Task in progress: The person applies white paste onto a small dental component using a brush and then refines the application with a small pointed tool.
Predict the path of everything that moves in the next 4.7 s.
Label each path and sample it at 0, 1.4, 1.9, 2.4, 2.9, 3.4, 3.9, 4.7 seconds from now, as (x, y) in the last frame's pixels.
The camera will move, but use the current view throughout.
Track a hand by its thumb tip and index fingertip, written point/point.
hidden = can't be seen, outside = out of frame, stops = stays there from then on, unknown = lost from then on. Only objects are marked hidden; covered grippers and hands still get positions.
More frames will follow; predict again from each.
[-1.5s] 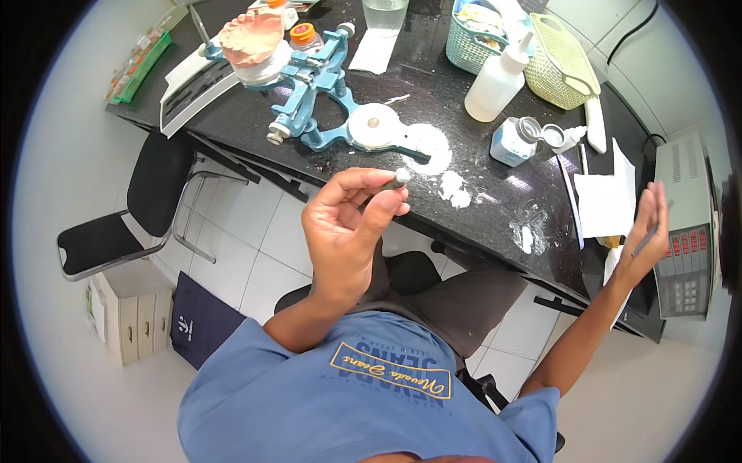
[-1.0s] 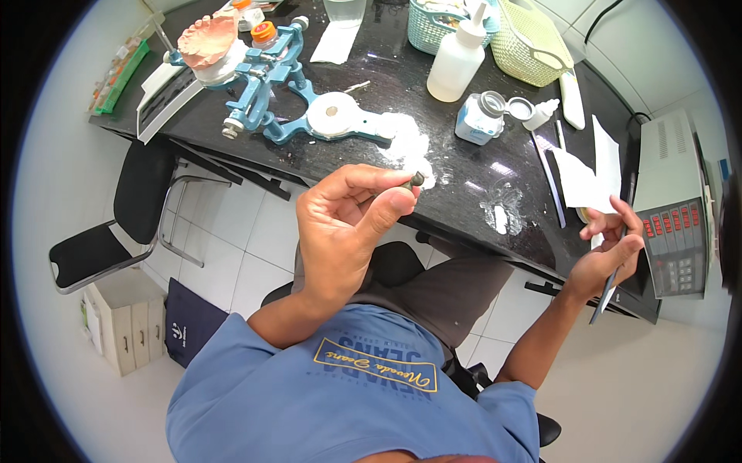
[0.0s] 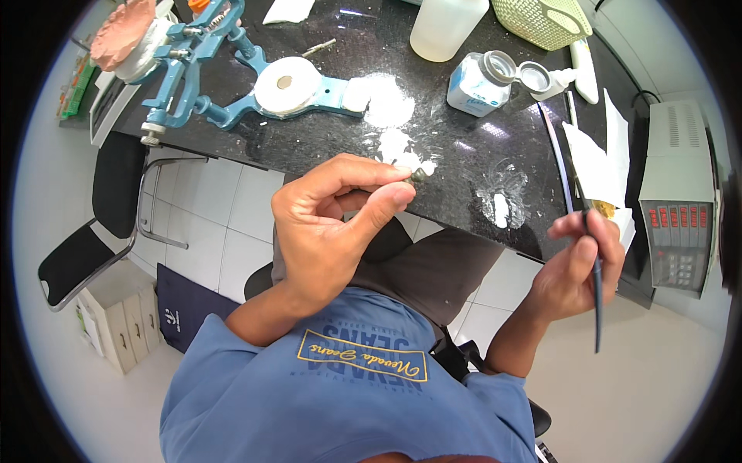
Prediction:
small dental crown on a dark die: (421, 174) (429, 185) (401, 165) (318, 149) (270, 157) (270, 174) (281, 178) (287, 159)
dark-handled brush: (594, 260) (527, 229) (603, 252) hidden hidden outside (316, 5) (401, 216)
left hand: (396, 188)/(397, 170) (406, 209)/(408, 185) (384, 187)/(378, 170) (307, 163)/(287, 145) (269, 171)/(242, 155) (271, 188)/(240, 172) (280, 196)/(248, 175) (267, 164)/(287, 143)
right hand: (589, 238)/(594, 210) (501, 231)/(529, 227) (596, 241)/(627, 210) unknown

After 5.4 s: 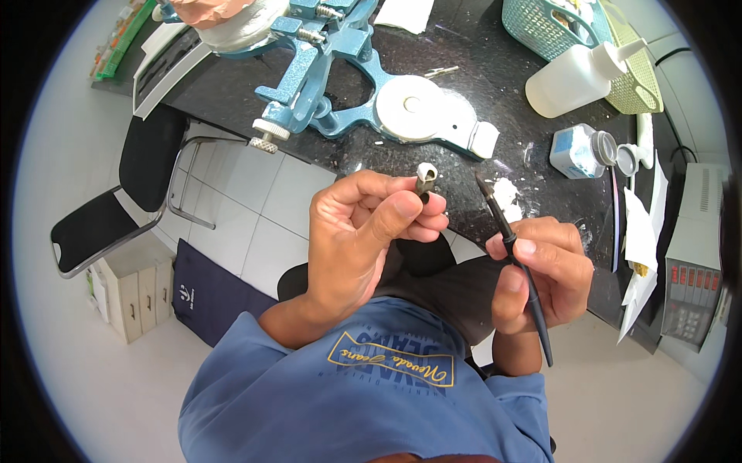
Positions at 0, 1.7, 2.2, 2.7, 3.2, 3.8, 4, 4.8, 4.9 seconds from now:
small dental crown on a dark die: (425, 179) (463, 236) (461, 241) (462, 239) (463, 240) (433, 248) (420, 245) (430, 234) (444, 242)
dark-handled brush: (521, 266) (550, 304) (553, 300) (554, 299) (576, 286) outside outside (595, 145) (604, 246)
left hand: (405, 199)/(413, 182) (441, 241)/(455, 242) (439, 249)/(448, 241) (439, 248)/(449, 239) (446, 249)/(453, 245) (419, 254)/(430, 241) (409, 250)/(424, 235) (420, 246)/(437, 235) (427, 251)/(445, 238)
right hand: (496, 258)/(521, 241) (523, 275)/(544, 267) (528, 267)/(548, 266) (529, 264)/(549, 263) (550, 278)/(583, 260) outside outside (579, 125)/(563, 100) (584, 211)/(584, 192)

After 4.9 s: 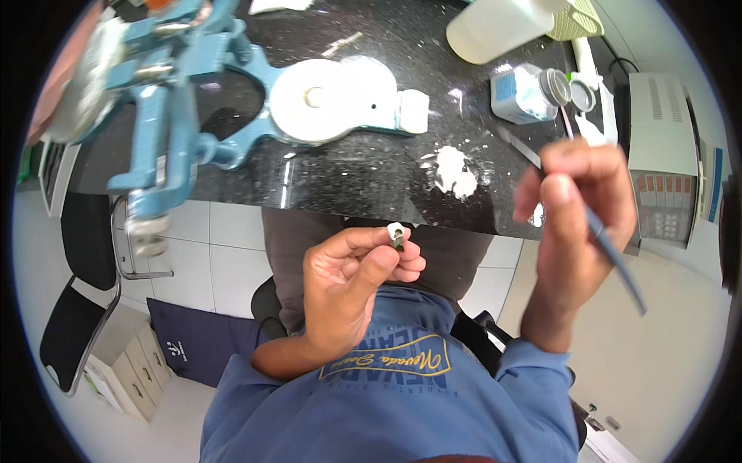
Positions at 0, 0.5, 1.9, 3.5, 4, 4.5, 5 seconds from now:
small dental crown on a dark die: (397, 236) (402, 236) (421, 227) (422, 229) (423, 228) (420, 230) (468, 264)
dark-handled brush: (582, 211) (535, 264) (491, 276) (490, 275) (490, 274) (550, 260) (593, 219)
left hand: (380, 253)/(396, 230) (391, 255)/(399, 232) (401, 240)/(415, 230) (401, 248)/(412, 229) (402, 246)/(413, 228) (400, 247)/(411, 230) (459, 294)/(455, 253)
right hand: (554, 177)/(547, 150) (494, 233)/(512, 226) (451, 277)/(477, 257) (447, 276)/(478, 258) (445, 275)/(476, 256) (523, 256)/(556, 236) (573, 207)/(584, 182)

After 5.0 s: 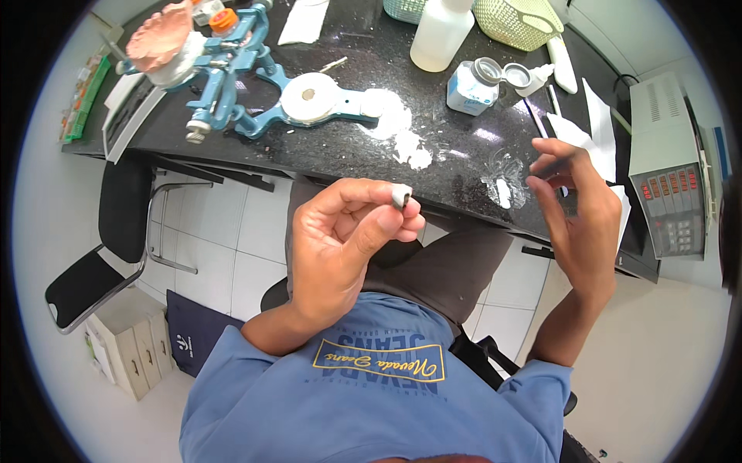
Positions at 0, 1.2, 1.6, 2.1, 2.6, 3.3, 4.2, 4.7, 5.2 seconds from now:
small dental crown on a dark die: (401, 197) (433, 206) (449, 196) (448, 175) (446, 178) (445, 183) stops
dark-handled brush: (561, 189) (473, 128) stops
silver scalpel tool: (553, 102) (553, 102) (586, 113) (642, 139) (521, 196) (487, 225) (485, 224) (485, 224) (491, 227)
left hand: (388, 215)/(396, 194) (420, 207)/(419, 189) (423, 196)/(435, 187) (425, 189)/(435, 176) (429, 194)/(433, 178) (433, 207)/(432, 190) (429, 195)/(438, 191) (430, 196)/(441, 193) (427, 211)/(435, 193)
right hand: (538, 180)/(539, 149) (573, 120)/(570, 111) (560, 96)/(562, 81) (658, 208)/(662, 166) (494, 252)/(526, 212) (465, 247)/(490, 226) (461, 246)/(486, 224) (463, 244)/(489, 225) (467, 251)/(492, 230)

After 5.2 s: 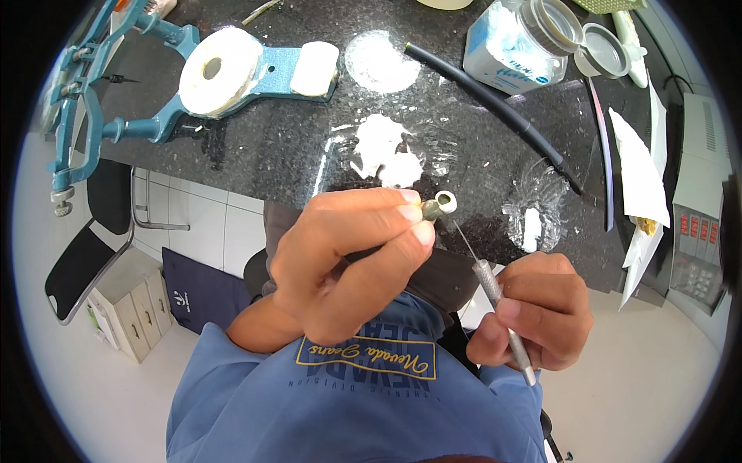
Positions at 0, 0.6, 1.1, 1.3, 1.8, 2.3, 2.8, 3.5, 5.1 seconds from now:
left hand: (410, 239)/(421, 228) (420, 227)/(424, 214) (418, 230)/(424, 214) (417, 234)/(426, 217) (419, 217)/(424, 228) (414, 215)/(426, 232) (410, 212)/(427, 240) (412, 210)/(430, 241) (425, 217)/(428, 222)
right hand: (454, 316)/(498, 300) (456, 301)/(497, 287) (451, 303)/(496, 287) (453, 309)/(494, 287) (451, 307)/(494, 287) (460, 316)/(504, 297) (453, 318)/(493, 292) (452, 316)/(489, 295) (460, 306)/(500, 296)

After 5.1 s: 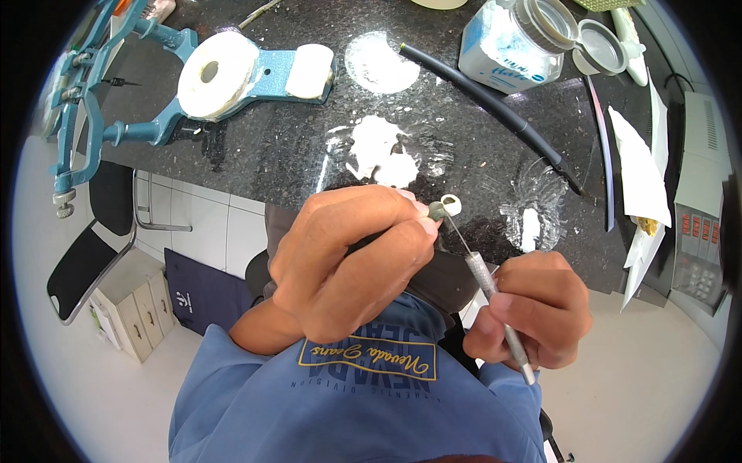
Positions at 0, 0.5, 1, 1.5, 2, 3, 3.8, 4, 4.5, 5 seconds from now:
small dental crown on a dark die: (444, 208) (443, 208) (442, 208) (493, 351) (525, 273) (533, 348) (516, 339) (510, 322) (451, 237) (426, 228)
dark-handled brush: (499, 109) (499, 109) (499, 109) (499, 109) (499, 109) (499, 109) (499, 109) (499, 109) (499, 109) (540, 118)
silver scalpel tool: (493, 294) (493, 294) (538, 304) (707, 326) (629, 166) stops
white folded tissue: (640, 174) (640, 174) (640, 174) (640, 174) (640, 174) (558, 293) (591, 272) (673, 184) hidden hidden
left hand: (421, 217)/(423, 222) (428, 221)/(423, 226) (419, 216)/(419, 223) (470, 326)/(484, 342) (478, 256)/(513, 280) (495, 327)/(518, 356) (490, 331)/(508, 312) (484, 316)/(497, 290) (421, 231)/(432, 207) (393, 223)/(394, 200)
right hand: (456, 305)/(495, 294) (461, 294)/(496, 292) (508, 322)/(534, 307) (698, 302)/(707, 267) (601, 165)/(624, 134) (596, 334)/(597, 305) (660, 287)/(658, 255) (715, 198)/(707, 176) (599, 145)/(602, 131) (585, 165)/(588, 136)

